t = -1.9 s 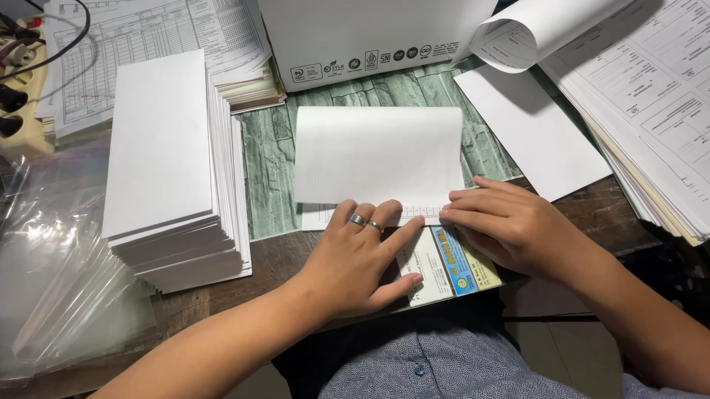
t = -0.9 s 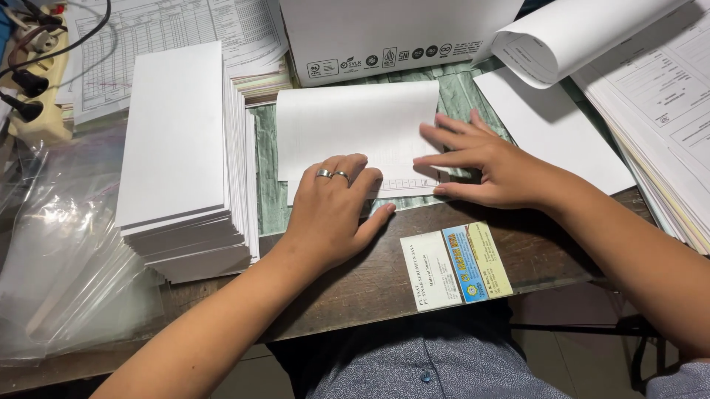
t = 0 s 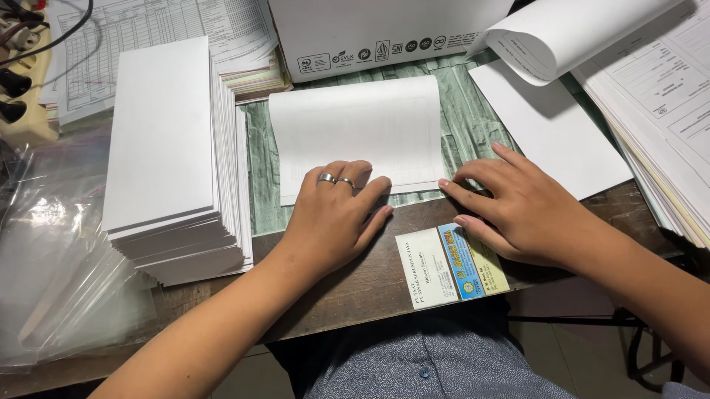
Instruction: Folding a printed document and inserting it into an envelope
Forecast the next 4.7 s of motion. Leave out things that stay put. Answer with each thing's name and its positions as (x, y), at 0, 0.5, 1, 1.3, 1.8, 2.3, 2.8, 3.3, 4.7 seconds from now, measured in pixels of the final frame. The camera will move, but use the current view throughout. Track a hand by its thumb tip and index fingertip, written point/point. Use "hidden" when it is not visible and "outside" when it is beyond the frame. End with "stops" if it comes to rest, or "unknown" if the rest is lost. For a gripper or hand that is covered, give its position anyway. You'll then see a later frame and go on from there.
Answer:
right hand: (456, 219)/(447, 190) (464, 201)/(443, 176) (466, 198)/(447, 184) (467, 194)/(452, 185) (467, 194)/(453, 186) (423, 187)/(415, 184) (424, 186)/(411, 185) stops

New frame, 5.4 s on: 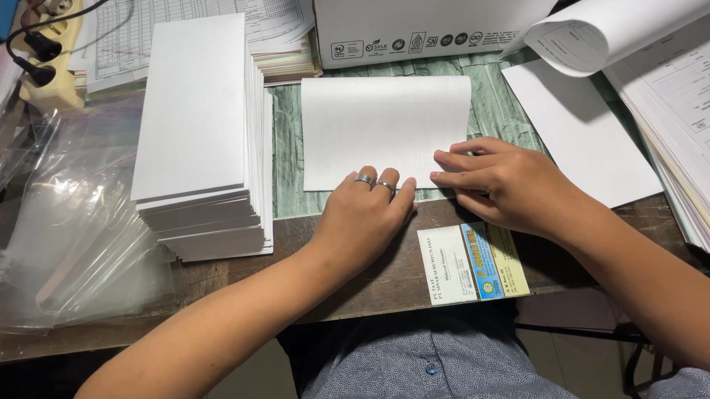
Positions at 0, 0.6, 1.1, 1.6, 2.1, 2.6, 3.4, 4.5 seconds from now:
left hand: (410, 197)/(407, 183) (409, 200)/(406, 185) (408, 197)/(404, 187) (407, 199)/(402, 190) (403, 190)/(396, 194) (457, 113)/(429, 77) (397, 113)/(324, 75) (406, 128)/(337, 86)
right hand: (460, 190)/(437, 182) (459, 192)/(437, 183) (456, 190)/(436, 182) (410, 173)/(388, 134) (407, 127)/(411, 79) (409, 136)/(408, 84) (413, 118)/(442, 70) (414, 124)/(441, 78)

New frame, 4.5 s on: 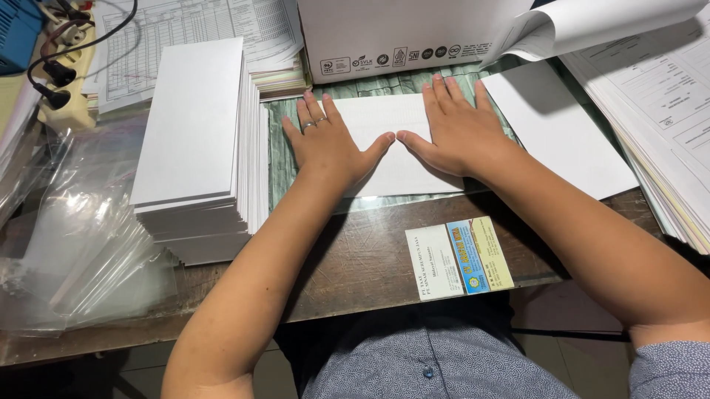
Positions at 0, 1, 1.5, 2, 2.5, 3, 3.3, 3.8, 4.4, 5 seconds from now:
printed paper document: (382, 145) (389, 149) (394, 148) (392, 129) (397, 161) (403, 165) (428, 162) (428, 168) (421, 180) (427, 180)
left hand: (390, 137)/(326, 100) (403, 150)/(364, 111) (432, 192)/(426, 164) (419, 145)/(412, 140) (415, 127)/(410, 136) (412, 123)/(403, 139) (413, 119)/(410, 132) (408, 122)/(402, 132) (400, 124)/(390, 131) (409, 120)/(398, 127)
right hand: (398, 132)/(423, 89) (407, 130)/(434, 92) (423, 128)/(431, 90) (443, 81)/(431, 78) (442, 99)/(432, 98) (440, 86)/(468, 109) (460, 82)/(445, 90) (445, 80)/(444, 93) (427, 110)/(433, 89) (430, 95)/(432, 77)

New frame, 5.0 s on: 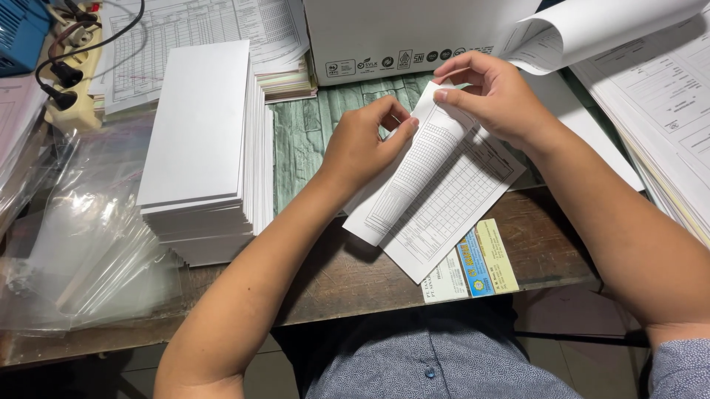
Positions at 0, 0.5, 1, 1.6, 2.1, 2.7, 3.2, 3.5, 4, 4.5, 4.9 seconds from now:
printed paper document: (433, 183) (434, 183) (441, 178) (453, 183) (458, 184) (459, 183) (466, 168) (474, 160) stops
left hand: (415, 123)/(405, 129) (419, 124)/(407, 128) (421, 118)/(408, 126) (424, 145)/(423, 130) (421, 146)/(427, 135) (423, 151)/(425, 137) (421, 149)/(425, 140) (417, 153)/(428, 144) (417, 154)/(426, 149) (421, 157)/(423, 156) (420, 164)/(420, 166)
right hand: (437, 97)/(438, 80) (438, 95)/(439, 88) (443, 83)/(455, 93) (445, 82)/(447, 86) (444, 88)/(450, 89) (445, 88)/(451, 88) (460, 72)/(468, 72) (472, 62)/(481, 62) stops

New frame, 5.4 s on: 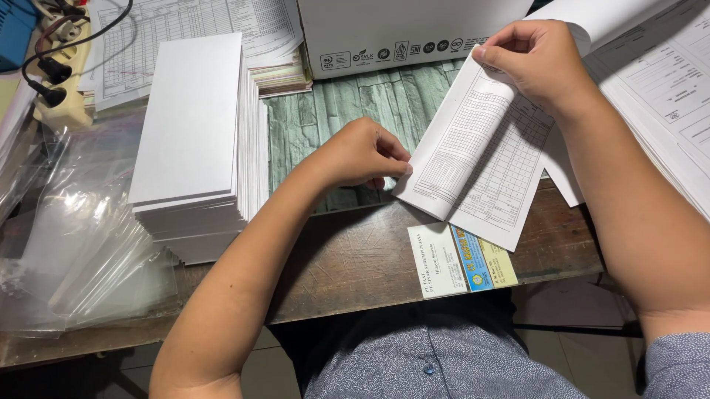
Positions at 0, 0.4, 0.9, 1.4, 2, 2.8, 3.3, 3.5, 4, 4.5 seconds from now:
printed paper document: (479, 152) (479, 153) (480, 153) (479, 158) (470, 162) (470, 165) (468, 166) (469, 162) (469, 159) (479, 164)
left hand: (409, 173)/(410, 171) (407, 173)/(410, 173) (407, 174)/(411, 174) (406, 177)/(405, 158) (402, 174)/(402, 173) (378, 168)/(388, 179) (379, 170)/(389, 179) (419, 186)/(394, 178) (420, 192)/(397, 180) (408, 192)/(402, 180)
right hand: (472, 53)/(483, 53) (471, 53)/(483, 55) (471, 55)/(482, 57) (466, 63)/(476, 66) (460, 75)/(467, 77) (458, 82)/(464, 85) (457, 84)/(464, 86) (455, 84)/(465, 86) (455, 90)/(461, 89) (429, 154)/(446, 109)

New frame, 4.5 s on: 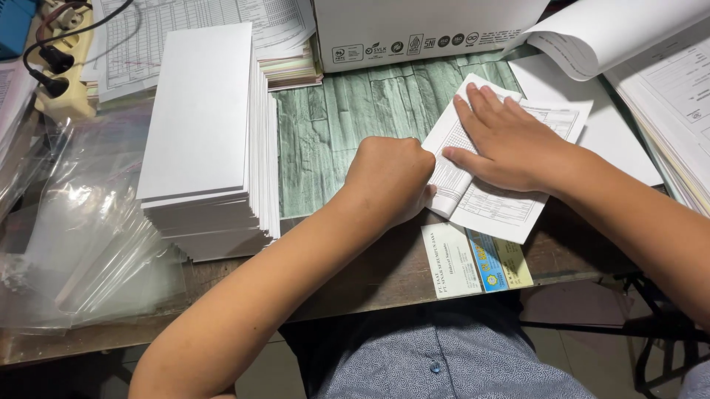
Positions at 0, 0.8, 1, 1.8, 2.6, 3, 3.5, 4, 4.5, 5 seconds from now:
printed paper document: (494, 161) (485, 165) (489, 166) (488, 167) (484, 165) (483, 165) (441, 160) (432, 164) stops
left hand: (419, 189)/(413, 176) (510, 244)/(485, 163) (492, 267)/(471, 184) (494, 280)/(470, 185) (494, 281)/(467, 186) (488, 282)/(467, 188) (437, 216)/(407, 176) (445, 224)/(406, 150) (404, 180)/(386, 168) (435, 205)/(430, 166)
right hand: (443, 150)/(460, 103) (470, 131)/(483, 84) (465, 135)/(483, 84) (477, 170)/(481, 88) (510, 118)/(495, 80) (513, 102)/(502, 72) (473, 151)/(465, 113) (481, 153)/(470, 117) (485, 161)/(472, 116) (483, 163)/(472, 112)

